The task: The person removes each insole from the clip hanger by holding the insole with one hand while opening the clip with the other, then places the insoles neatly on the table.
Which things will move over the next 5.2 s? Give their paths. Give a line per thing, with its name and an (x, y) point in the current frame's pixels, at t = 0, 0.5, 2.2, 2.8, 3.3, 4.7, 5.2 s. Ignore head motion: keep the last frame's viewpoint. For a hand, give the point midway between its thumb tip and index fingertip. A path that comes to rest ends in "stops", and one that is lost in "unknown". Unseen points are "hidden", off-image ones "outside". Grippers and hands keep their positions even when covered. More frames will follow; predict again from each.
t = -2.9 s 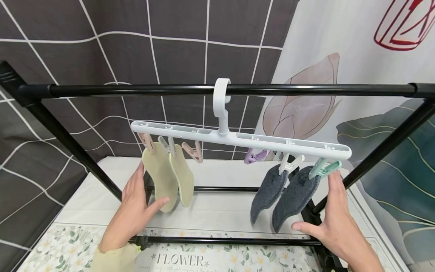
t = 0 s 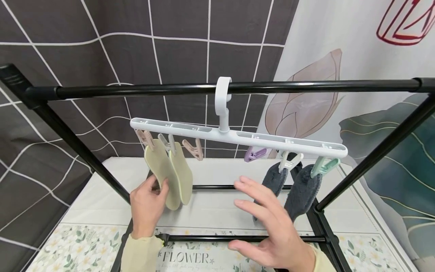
right hand: (235, 226) (198, 204) (140, 157) (134, 156) (133, 158) (138, 150) (141, 152)

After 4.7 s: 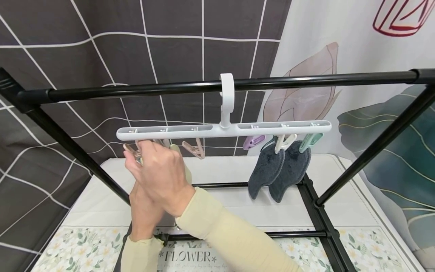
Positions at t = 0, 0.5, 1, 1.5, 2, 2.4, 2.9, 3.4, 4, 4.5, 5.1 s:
blue and pale green insole: hidden hidden (146, 162) (147, 162) (153, 178) (158, 191) (158, 186) (155, 184) (153, 183) stops
white clip hanger: (225, 130) (227, 129) (228, 129) (229, 128) (230, 129) (235, 128) (239, 128) stops
right hand: (135, 151) (137, 152) (140, 151) (140, 150) (142, 149) (147, 146) (150, 145) (154, 143) (152, 143) (152, 137) (156, 132)

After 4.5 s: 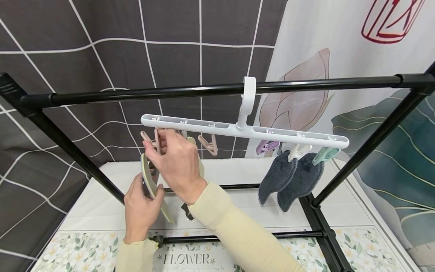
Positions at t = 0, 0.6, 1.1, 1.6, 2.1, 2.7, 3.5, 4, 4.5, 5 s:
blue and pale green insole: (151, 185) (151, 184) (154, 183) (153, 185) (154, 187) (158, 192) (163, 206) (183, 230) (196, 254) (199, 262)
left hand: (156, 178) (156, 178) (158, 178) (157, 179) (156, 183) (161, 188) (165, 203) (186, 226) (202, 253) (207, 264)
right hand: (152, 139) (157, 134) (163, 135) (175, 138) (189, 139) (211, 142) (215, 139) (218, 139) (219, 140) (210, 146)

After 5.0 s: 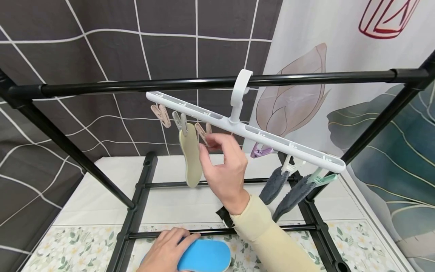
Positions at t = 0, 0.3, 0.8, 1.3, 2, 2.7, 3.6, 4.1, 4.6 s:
blue and pale green insole: (194, 256) (188, 257) (187, 259) (183, 260) (179, 258) stops
blue and pale green insole: (190, 156) (190, 156) (190, 156) (190, 156) (190, 156) (190, 156) (182, 155) (183, 158) (181, 161)
left hand: (202, 258) (202, 260) (202, 259) (198, 264) (192, 271) (182, 241) (183, 169) stops
right hand: (206, 140) (189, 145) (177, 143) (178, 141) (178, 135) (175, 133) (173, 141) stops

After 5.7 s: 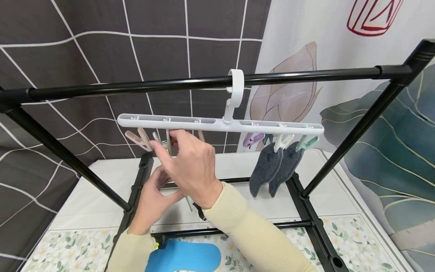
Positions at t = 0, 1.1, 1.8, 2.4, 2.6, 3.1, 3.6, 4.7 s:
blue and pale green insole: (186, 198) (175, 190) (175, 187) (176, 188) (176, 187) (174, 185) stops
right hand: (161, 141) (161, 144) (162, 144) (163, 144) (164, 144) (166, 142) (167, 142) (171, 141)

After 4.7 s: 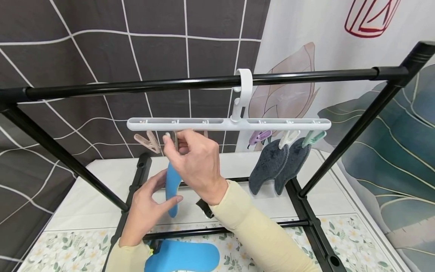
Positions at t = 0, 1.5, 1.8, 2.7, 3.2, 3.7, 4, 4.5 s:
blue and pale green insole: (173, 186) (168, 193) (169, 198) (168, 224) (173, 244) (177, 257) (181, 263) (186, 270)
white clip hanger: (235, 123) (240, 122) (242, 123) (242, 123) (244, 123) stops
left hand: (176, 183) (172, 193) (171, 201) (168, 231) (174, 250) (175, 270) (176, 271) outside
right hand: (172, 141) (175, 139) (175, 139) (176, 137) (179, 135) stops

